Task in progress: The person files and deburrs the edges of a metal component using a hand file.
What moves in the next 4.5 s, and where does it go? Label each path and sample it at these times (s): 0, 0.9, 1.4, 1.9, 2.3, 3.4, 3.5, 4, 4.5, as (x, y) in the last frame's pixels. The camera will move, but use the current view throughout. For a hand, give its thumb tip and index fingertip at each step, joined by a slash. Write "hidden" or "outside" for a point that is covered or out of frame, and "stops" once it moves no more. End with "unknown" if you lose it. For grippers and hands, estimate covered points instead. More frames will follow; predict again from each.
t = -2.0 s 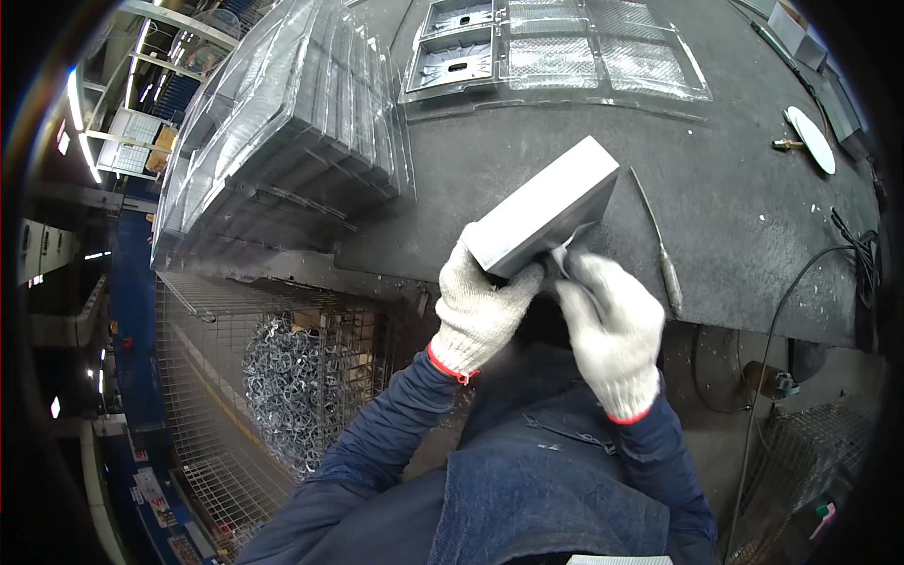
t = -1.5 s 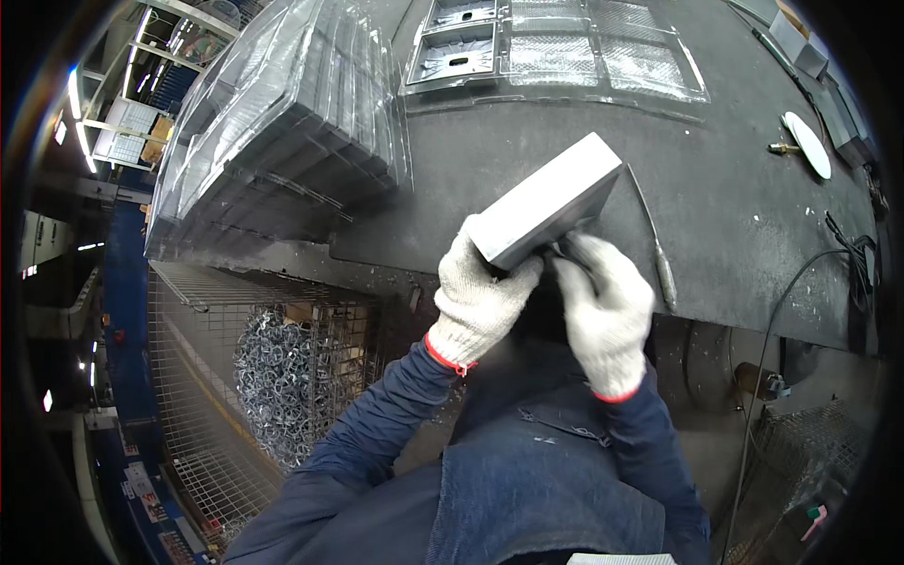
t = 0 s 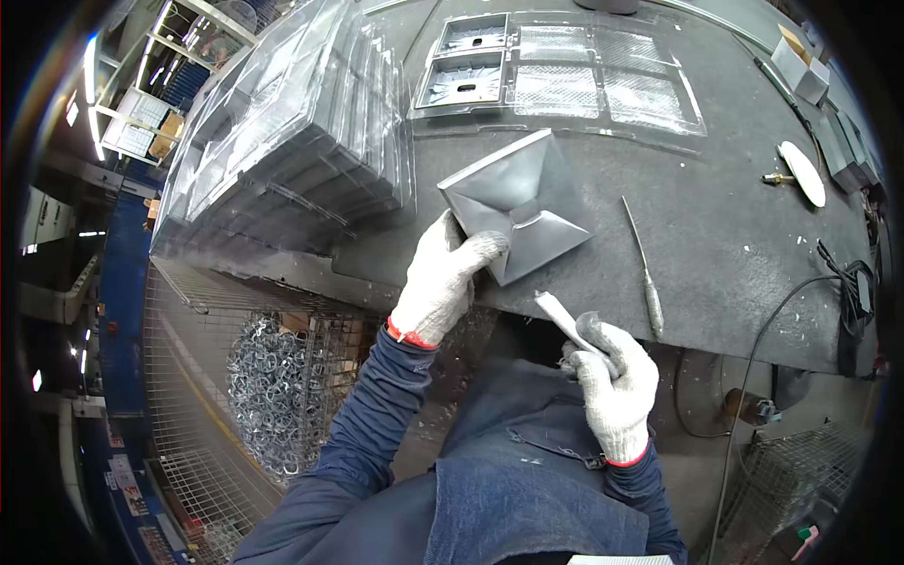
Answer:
square cast metal cover with center hole: (517, 206) (540, 251) (562, 231) (574, 221) (585, 219) (572, 213) (571, 207) (540, 203) (545, 238)
rolled white sandpaper stick: (568, 325) (603, 287) (586, 297) (584, 252) (567, 231) (630, 279) (619, 276) (602, 244) (541, 257)
left hand: (502, 240)/(493, 204) (485, 266)/(488, 218) (526, 187)/(521, 145) (552, 176)/(552, 128) (557, 179)/(560, 136) (569, 147)/(572, 122) (562, 144)/(562, 119) (516, 143)/(516, 115) (517, 193)/(521, 173)
right hand: (576, 357)/(583, 326) (610, 322)/(622, 297) (598, 327)/(604, 300) (604, 294)/(602, 256) (597, 278)/(584, 237) (633, 322)/(643, 291) (626, 321)/(636, 288) (603, 291)/(618, 247) (565, 294)/(563, 264)

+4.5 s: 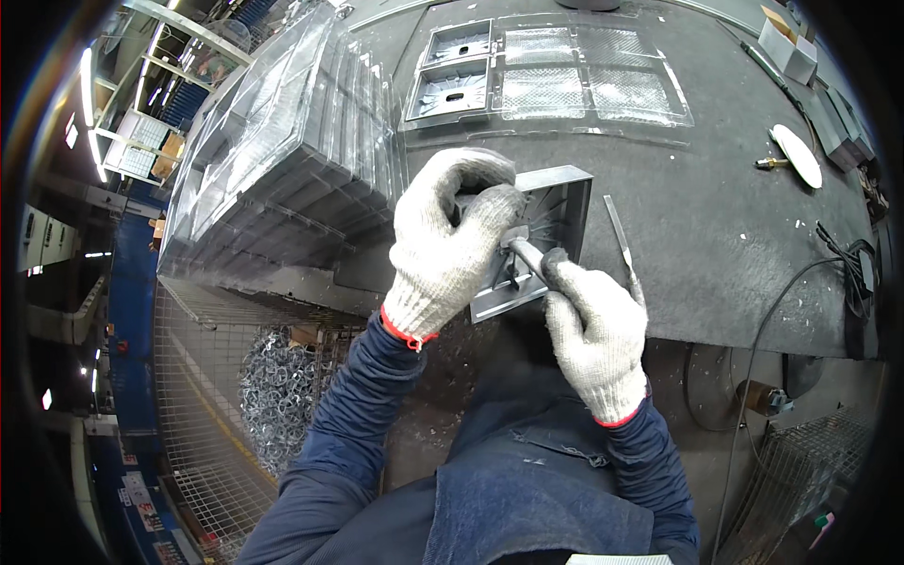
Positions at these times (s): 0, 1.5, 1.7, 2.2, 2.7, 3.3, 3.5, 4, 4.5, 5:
square cast metal cover with center hole: (534, 240) (513, 226) (554, 256) (512, 278) (523, 232) (513, 228) (506, 224) (504, 224) (512, 221) (520, 229)
rolled white sandpaper stick: (533, 258) (599, 297) (651, 266) (561, 289) (589, 291) (556, 280) (567, 295) (561, 291) (562, 279) (538, 262)
left hand: (503, 198)/(507, 178) (463, 214)/(468, 171) (477, 296)/(525, 260) (465, 327)/(459, 273) (500, 247)/(478, 183) (487, 232)/(470, 179) (462, 205)/(462, 174) (477, 198)/(461, 183) (485, 194)/(468, 187) (490, 210)/(467, 200)
right hand: (558, 294)/(554, 264) (594, 339)/(605, 296) (639, 318)/(653, 266) (570, 338)/(572, 297) (596, 323)/(604, 295) (571, 313)/(577, 281) (573, 322)/(584, 282) (570, 322)/(573, 279) (573, 314)/(577, 270) (564, 297)/(538, 264)

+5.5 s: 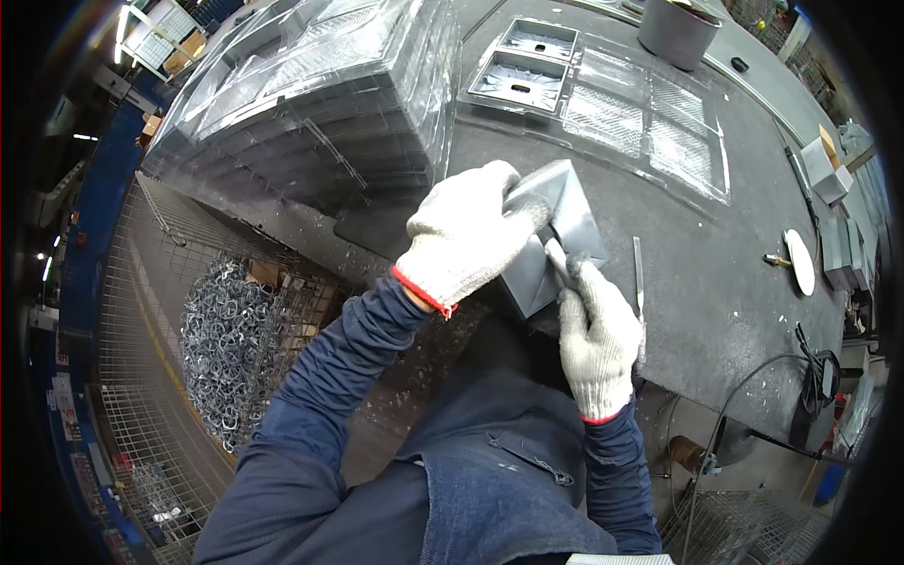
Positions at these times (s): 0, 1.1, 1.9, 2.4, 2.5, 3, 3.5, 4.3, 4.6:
square cast metal cover with center hole: (554, 233) (541, 219) (557, 258) (523, 214) (519, 213) (525, 213) (543, 225) (518, 209) (517, 214)
rolled white sandpaper stick: (561, 266) (619, 296) (651, 208) (548, 255) (546, 251) (545, 239) (562, 256) (540, 241) (569, 279)
left hand: (532, 210)/(511, 186) (516, 195)/(505, 183) (522, 278)/(531, 240) (516, 245)/(509, 225) (516, 246)/(508, 224) (524, 258)/(512, 231) (537, 285)/(521, 250) (517, 257)/(507, 232) (508, 238)/(506, 220)
right hand: (567, 290)/(571, 258) (606, 326)/(625, 293) (654, 240)/(672, 204) (557, 297)/(561, 254) (559, 289)/(563, 247) (549, 292)/(551, 238) (549, 306)/(554, 259) (538, 285)/(549, 252) (568, 303)/(579, 270)

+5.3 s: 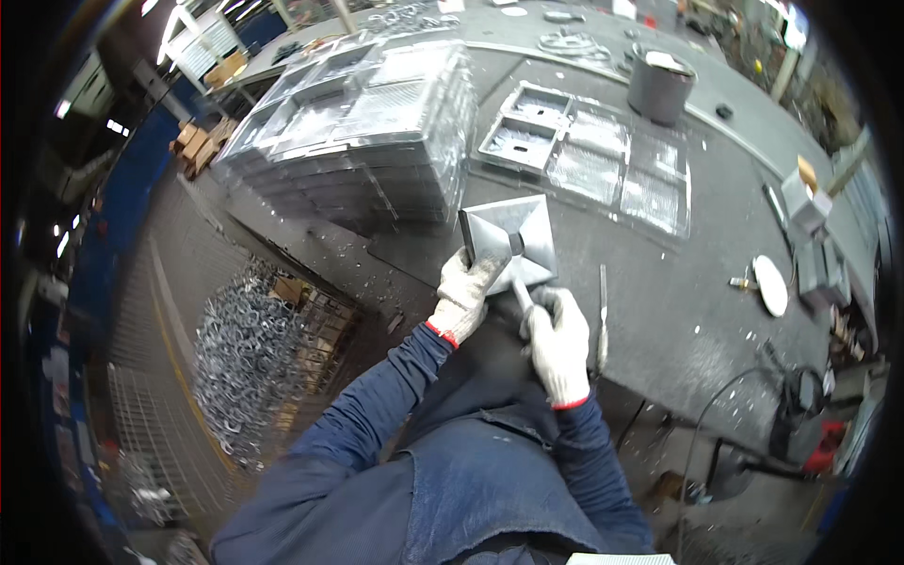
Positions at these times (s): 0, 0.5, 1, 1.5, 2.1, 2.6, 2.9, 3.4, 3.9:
square cast metal cover with center hole: (510, 244) (507, 246) (276, 56) (319, 109) stops
square cast metal cover with center hole: (540, 106) (540, 106) (540, 106) (540, 106) (540, 106) (542, 114) (548, 87) (537, 228) (529, 238)
rolled white sandpaper stick: (524, 298) (553, 296) (649, 327) (638, 330) (630, 332) (623, 346) (620, 339) (636, 331) (630, 335)
left hand: (497, 255)/(496, 243) (512, 278)/(496, 254) (285, 84)/(271, 62) (284, 139)/(290, 126) (556, 157)/(561, 128) (568, 125)/(551, 127) (553, 84)/(539, 92) (495, 190)/(507, 194) (507, 223)/(507, 214)
right hand: (535, 310)/(532, 305) (567, 311)/(572, 295) (643, 341)/(656, 327) (639, 348)/(651, 331) (620, 352)/(640, 333) (609, 368)/(630, 343) (614, 359)/(629, 333) (632, 356)/(649, 330) (625, 358)/(642, 335)

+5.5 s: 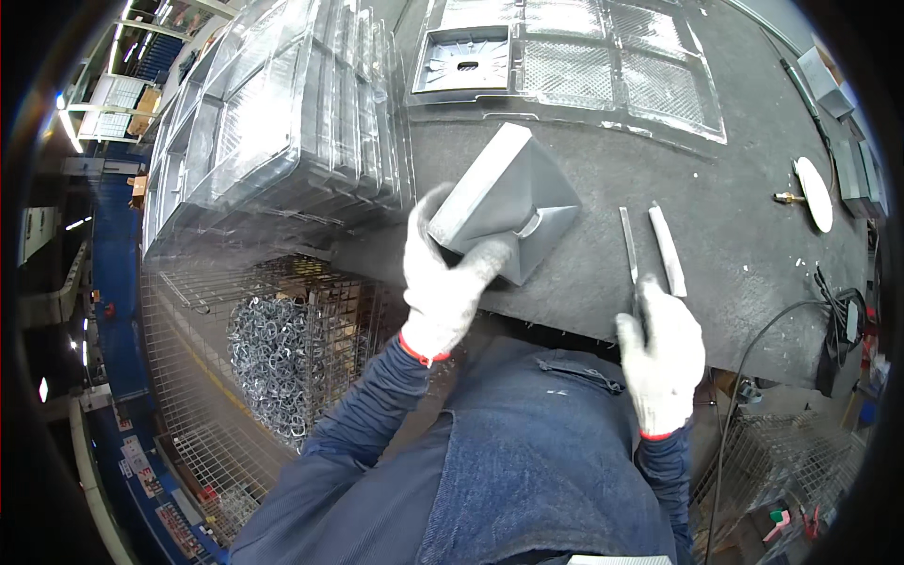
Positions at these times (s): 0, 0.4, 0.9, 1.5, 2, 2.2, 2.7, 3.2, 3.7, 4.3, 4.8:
square cast metal cover with center hole: (508, 205) (531, 195) (552, 219) (568, 215) (578, 222) (581, 227) (586, 224) (587, 223) (586, 227) (557, 207) (582, 223)
flat metal hand file: (633, 266) (628, 291) (595, 312) (570, 285) (570, 277) (566, 290) (571, 291) (575, 292) (580, 292) (601, 297) (686, 203)
left hand: (505, 242)/(457, 187) (532, 202)/(518, 141) (551, 206)/(536, 172) (577, 229)/(551, 189) (588, 243)/(562, 204) (592, 248)/(564, 209) (598, 250)/(564, 204) (599, 259)/(571, 204) (594, 252)/(563, 206) (548, 235)/(530, 187) (543, 290)/(526, 215)
right hand: (632, 318)/(653, 273) (642, 332)/(651, 292) (620, 369)/(622, 323) (598, 342)/(588, 299) (591, 324)/(584, 282) (588, 338)/(579, 297) (589, 326)/(583, 282) (591, 310)/(583, 275) (597, 312)/(583, 278) (622, 339)/(609, 305) (667, 238)/(654, 220)

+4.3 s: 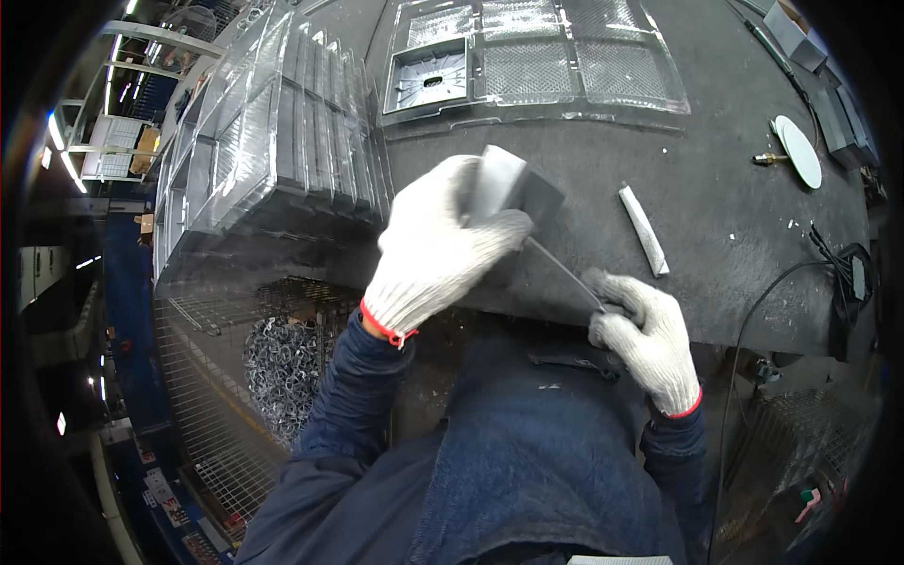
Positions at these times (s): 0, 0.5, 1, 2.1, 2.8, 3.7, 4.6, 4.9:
square cast metal cover with center hole: (511, 198) (540, 210) (498, 229) (513, 249) (500, 231) (501, 226) stops
flat metal hand file: (576, 281) (648, 174) (588, 165) (535, 280) (529, 265) (524, 256) (523, 251) (534, 248)
left hand: (509, 227)/(489, 184) (513, 279)/(493, 212) (492, 261)/(445, 193) (516, 296)/(483, 265) (512, 283)/(477, 262) (509, 276)/(475, 253) stops
right hand: (604, 321)/(589, 289) (633, 213)/(620, 198) (588, 212)/(587, 190) (564, 325)/(555, 287) (555, 309)/(551, 271) (544, 285)/(543, 262) (544, 280)/(544, 266) (541, 265)/(548, 241)

